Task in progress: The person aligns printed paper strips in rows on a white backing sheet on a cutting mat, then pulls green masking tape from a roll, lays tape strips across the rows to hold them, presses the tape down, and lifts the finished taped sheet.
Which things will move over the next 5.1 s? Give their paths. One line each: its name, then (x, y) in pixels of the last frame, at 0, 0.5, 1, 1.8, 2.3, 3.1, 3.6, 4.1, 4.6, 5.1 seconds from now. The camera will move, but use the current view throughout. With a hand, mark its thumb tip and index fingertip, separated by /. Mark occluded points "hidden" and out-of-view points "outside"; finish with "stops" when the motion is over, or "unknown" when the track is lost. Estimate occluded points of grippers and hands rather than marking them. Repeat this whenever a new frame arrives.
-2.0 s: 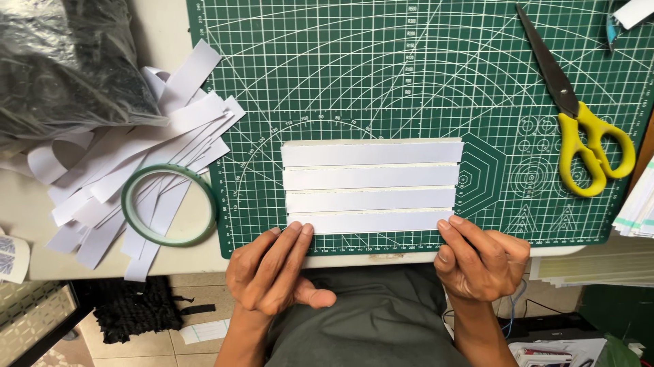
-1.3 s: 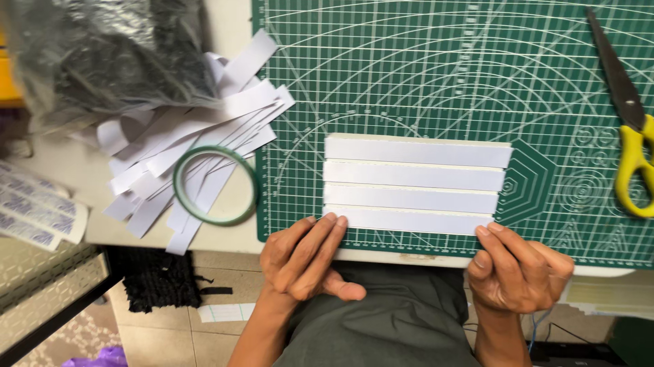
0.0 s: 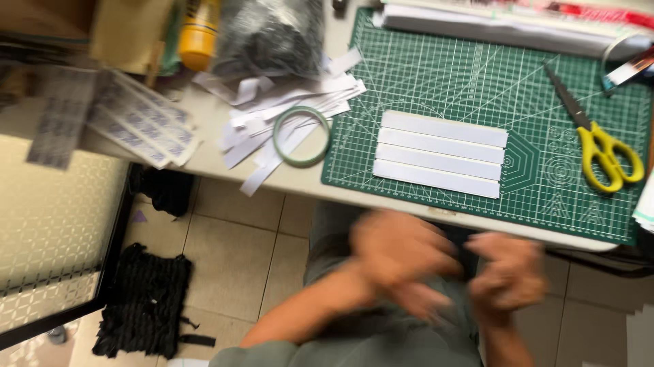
green tape roll: (301, 136) (301, 136) (301, 136) (301, 136) (301, 136) (301, 130) (305, 146) (330, 187) (362, 251) (386, 274)
left hand: (466, 335)/(449, 278) outside outside outside outside (334, 161)/(319, 135) (325, 173)/(324, 160) (346, 219)/(344, 206) (359, 269)/(356, 241) (383, 297)/(387, 300)
right hand: (451, 224)/(433, 213) (358, 300)/(336, 318) (363, 300)/(348, 320) (321, 301)/(315, 329) (314, 308)/(311, 340) (436, 266)/(428, 269) (402, 205)/(389, 202) (376, 191)/(368, 171) (391, 242)/(393, 239) (445, 193)/(444, 188)

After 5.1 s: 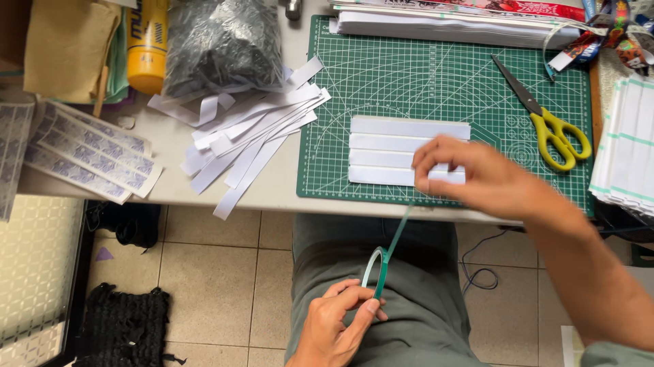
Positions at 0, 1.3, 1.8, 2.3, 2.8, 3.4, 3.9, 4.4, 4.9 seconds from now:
green tape roll: (375, 277) (358, 263) (356, 262) (354, 262) (354, 260) (354, 260) (353, 259) (354, 260) (352, 253)
left hand: (374, 301)/(379, 303) (367, 295)/(370, 302) (365, 292)/(367, 300) (362, 292)/(366, 301) (362, 289)/(365, 297) (364, 287)/(367, 295) (363, 286)/(367, 293) (364, 288)/(367, 292) (361, 276)/(365, 283)
right hand: (421, 189)/(419, 184) (361, 119)/(367, 118) (359, 120)/(366, 118) (360, 120)/(366, 119) (361, 122)/(368, 121) (361, 122)/(364, 112) (361, 124)/(367, 115) (357, 134)/(366, 125) (359, 127)/(365, 118)

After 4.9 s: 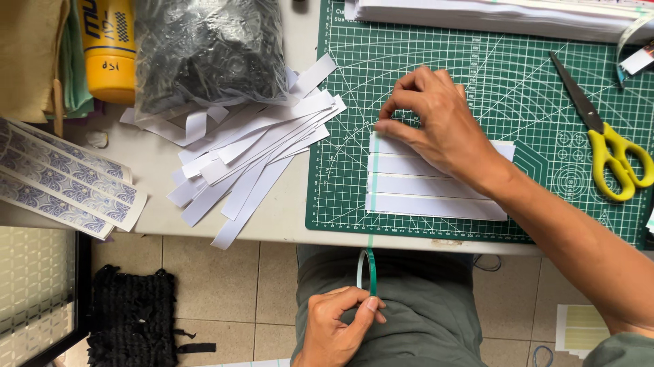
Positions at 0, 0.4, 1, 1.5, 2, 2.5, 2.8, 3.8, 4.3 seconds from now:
left hand: (375, 299)/(379, 305) (378, 301)/(381, 305) (376, 302)/(379, 307) (379, 302)/(381, 307) (377, 301)/(381, 305) (379, 303)/(384, 307) (380, 320)/(384, 322) (370, 320)/(374, 326) (370, 318)/(375, 325)
right hand: (377, 133)/(384, 122) (399, 172)/(381, 154) (400, 175)/(378, 158) (404, 192)/(375, 173) (406, 195)/(377, 174) (411, 214)/(385, 188) (409, 236)/(388, 208) (398, 236)/(386, 211) (400, 236)/(386, 212)

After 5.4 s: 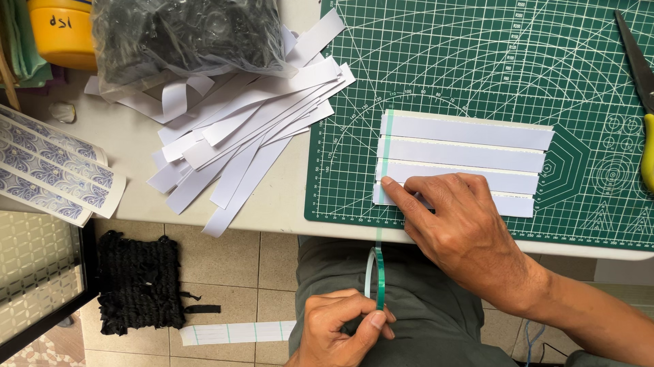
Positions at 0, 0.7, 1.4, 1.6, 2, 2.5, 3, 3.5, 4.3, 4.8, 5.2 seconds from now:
green tape roll: (375, 281) (374, 277) (375, 275) (376, 276) (369, 268) (365, 261) (370, 265) (371, 266) (370, 280) (418, 323) (423, 325)
yellow-handled scissors: (649, 110) (649, 110) (649, 110) (649, 110) (649, 110) (652, 110) (622, 208) (502, 244) (609, 177) outside outside
left hand: (380, 312)/(387, 319) (382, 307)/(386, 312) (383, 304)/(387, 309) (385, 304)/(387, 310) (369, 293)/(377, 298) (365, 287)/(371, 293) (377, 291)/(383, 297) (378, 295)/(383, 298) (380, 312)/(387, 303) outside/(434, 345) outside/(439, 348)
right hand: (407, 218)/(388, 185) (411, 215)/(387, 183) (421, 236)/(386, 206) (427, 232)/(387, 205) (494, 204)/(473, 170) (627, 156)/outside (643, 292)/(565, 230) (533, 275)/(498, 254) (583, 233)/(538, 197) (556, 205)/(536, 177) (465, 294)/(449, 285)

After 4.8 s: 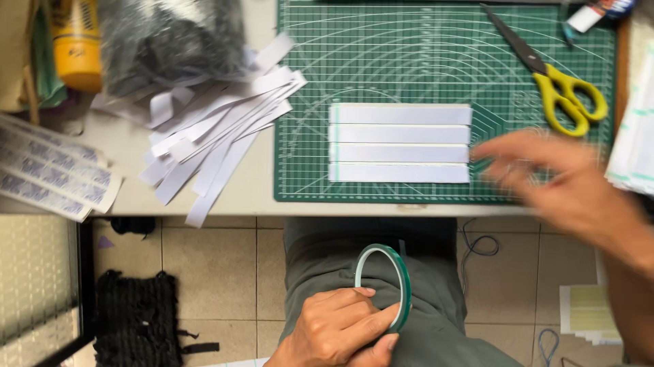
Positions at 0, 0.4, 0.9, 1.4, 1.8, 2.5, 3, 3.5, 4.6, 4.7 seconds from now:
green tape roll: (383, 288) (390, 294) (397, 273) (397, 251) stops
left hand: (390, 333)/(397, 305) (398, 338)/(405, 312) (406, 312)/(409, 290) (402, 275)/(411, 262) (403, 267)/(414, 258) (405, 263)/(415, 253) stops
right hand: (492, 175)/(474, 156) (422, 257)/(410, 255) (436, 168)/(433, 163) (405, 99)/(408, 93) (400, 98)/(407, 92) (400, 95)/(407, 92) (400, 98)/(407, 92) (399, 100)/(405, 94) (418, 124)/(405, 115) (420, 127)/(405, 115)

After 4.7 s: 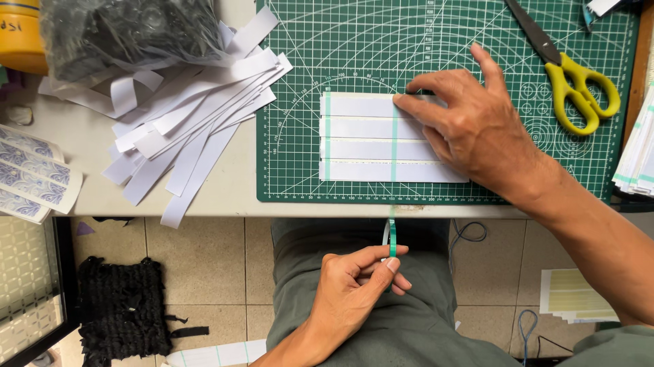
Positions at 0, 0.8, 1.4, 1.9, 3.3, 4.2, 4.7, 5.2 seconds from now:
yellow-handled scissors: (556, 62) (556, 62) (556, 62) (556, 62) (556, 62) (555, 61) (541, 109) (516, 211)
right hand: (418, 117)/(402, 104) (426, 125)/(391, 116) (429, 147)/(397, 139) (427, 156)/(396, 144) (421, 185)/(392, 174) (588, 104)/(602, 67) (562, 149)/(539, 114) (546, 243)/(517, 221)

